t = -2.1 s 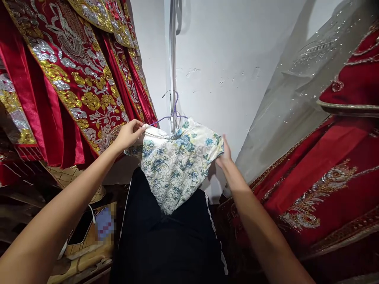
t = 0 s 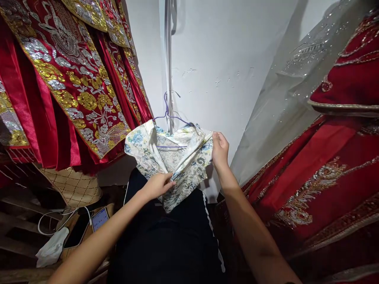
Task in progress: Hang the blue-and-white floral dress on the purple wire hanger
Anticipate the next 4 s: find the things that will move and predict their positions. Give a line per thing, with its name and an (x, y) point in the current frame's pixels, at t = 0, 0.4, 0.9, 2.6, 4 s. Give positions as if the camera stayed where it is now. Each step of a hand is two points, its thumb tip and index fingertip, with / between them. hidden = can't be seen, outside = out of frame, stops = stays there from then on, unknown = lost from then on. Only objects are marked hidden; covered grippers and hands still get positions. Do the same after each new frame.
blue-and-white floral dress: (172, 164) (172, 162) (169, 160) (178, 161) (170, 190)
left hand: (175, 183)/(169, 186) (174, 185)/(172, 191) (177, 173)/(175, 164) (157, 150)/(149, 143) (164, 159)/(167, 156)
right hand: (216, 134)/(211, 138) (178, 189)/(179, 181) (173, 184)/(176, 189) (218, 124)/(216, 132) (162, 161)/(161, 165)

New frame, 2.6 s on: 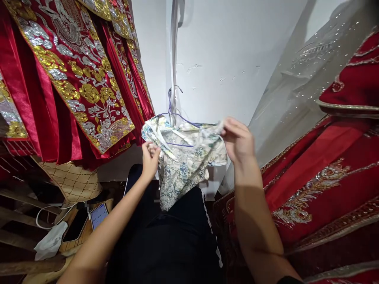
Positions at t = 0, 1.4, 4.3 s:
blue-and-white floral dress: (181, 158) (173, 186) (172, 156)
purple wire hanger: (174, 127) (174, 127) (170, 119)
left hand: (160, 146)/(151, 138) (168, 155)/(170, 152) (139, 126)/(142, 123)
right hand: (224, 121)/(222, 129) (164, 157)/(163, 161) (229, 125)/(208, 130)

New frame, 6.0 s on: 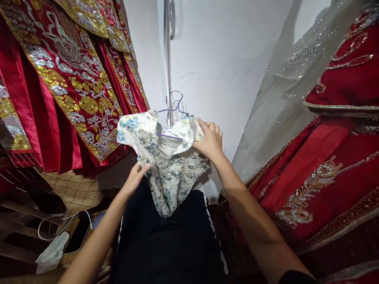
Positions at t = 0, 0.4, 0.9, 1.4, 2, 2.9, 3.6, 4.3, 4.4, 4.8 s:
blue-and-white floral dress: (166, 160) (163, 167) (162, 164) (166, 161) (169, 159) (162, 163) (170, 184) (177, 190) (179, 191) (164, 178)
purple wire hanger: (174, 122) (162, 131) (168, 132) stops
left hand: (149, 164)/(150, 159) (142, 177)/(144, 174) (144, 187)/(146, 185) (164, 192)/(161, 185) (176, 192)/(176, 196) (120, 149)/(122, 155) (160, 158)/(162, 158) (178, 155)/(178, 155) unknown
right hand: (191, 139)/(198, 119) (191, 149)/(189, 131) (165, 181)/(167, 187) (166, 187)/(167, 195) (178, 134)/(176, 138) (170, 161)/(168, 168) (177, 159)/(174, 167) (175, 171)/(173, 166) (182, 172)/(181, 168) (182, 146)/(181, 138)

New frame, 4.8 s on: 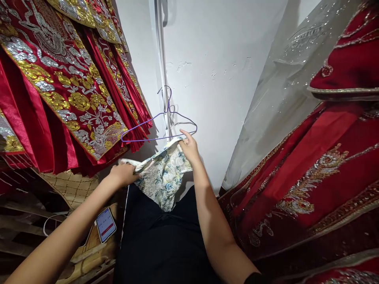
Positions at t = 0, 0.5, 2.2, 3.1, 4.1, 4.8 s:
blue-and-white floral dress: (164, 174) (162, 171) (170, 157) (132, 189) (173, 159) (168, 157)
purple wire hanger: (163, 126) (163, 126) (165, 118) (124, 163) (165, 127) (165, 127)
left hand: (141, 174)/(135, 173) (138, 158)/(130, 162) (133, 130)/(130, 138) (124, 151)/(118, 158) (172, 177)/(170, 179) (164, 177)/(166, 167)
right hand: (180, 141)/(180, 132) (178, 139)/(175, 138) (208, 124)/(202, 126) (175, 158)/(172, 153) (219, 150)/(219, 147) (167, 184)/(172, 183)

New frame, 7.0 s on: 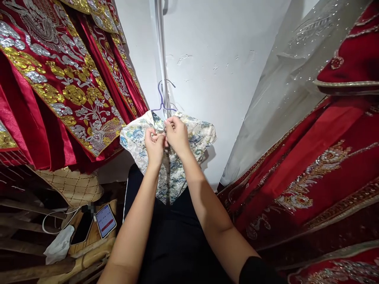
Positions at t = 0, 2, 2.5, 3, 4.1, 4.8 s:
blue-and-white floral dress: (169, 154) (179, 154) (168, 165) (162, 181) (164, 166) (165, 167)
purple wire hanger: (163, 111) (163, 111) (163, 111) (163, 111) (163, 111) (174, 122)
left hand: (165, 136)/(156, 135) (152, 126)/(143, 117) (133, 133)/(134, 135) unknown
right hand: (165, 121)/(166, 126) (243, 133)/(252, 135) (213, 151)/(221, 154) (176, 157)/(175, 164) (178, 135)/(185, 140) (187, 136)/(198, 141)

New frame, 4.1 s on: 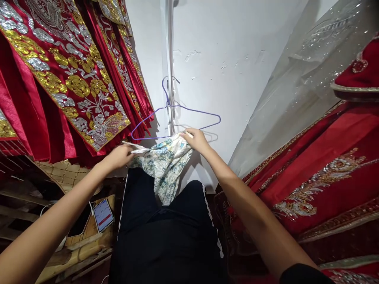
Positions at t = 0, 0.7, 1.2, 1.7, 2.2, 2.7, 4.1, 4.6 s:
blue-and-white floral dress: (165, 164) (167, 166) (161, 165) (162, 165) (170, 155) (170, 154) (177, 163) (169, 177)
purple wire hanger: (173, 120) (179, 120) (176, 121) (175, 121) (167, 113) (165, 110) (186, 131) (172, 155)
left hand: (136, 150)/(132, 152) (131, 149)/(131, 148) (124, 155)/(120, 156) (144, 121)/(146, 116) (137, 112)/(136, 116) (140, 115)/(137, 119) (149, 143)/(162, 145) (159, 183)/(154, 175)
right hand: (182, 134)/(189, 139) (191, 135)/(202, 140) (188, 135)/(198, 142) (181, 146)/(182, 147) (213, 131)/(212, 132) (203, 126)/(194, 127) (218, 143)/(214, 148) (217, 165)/(224, 164)

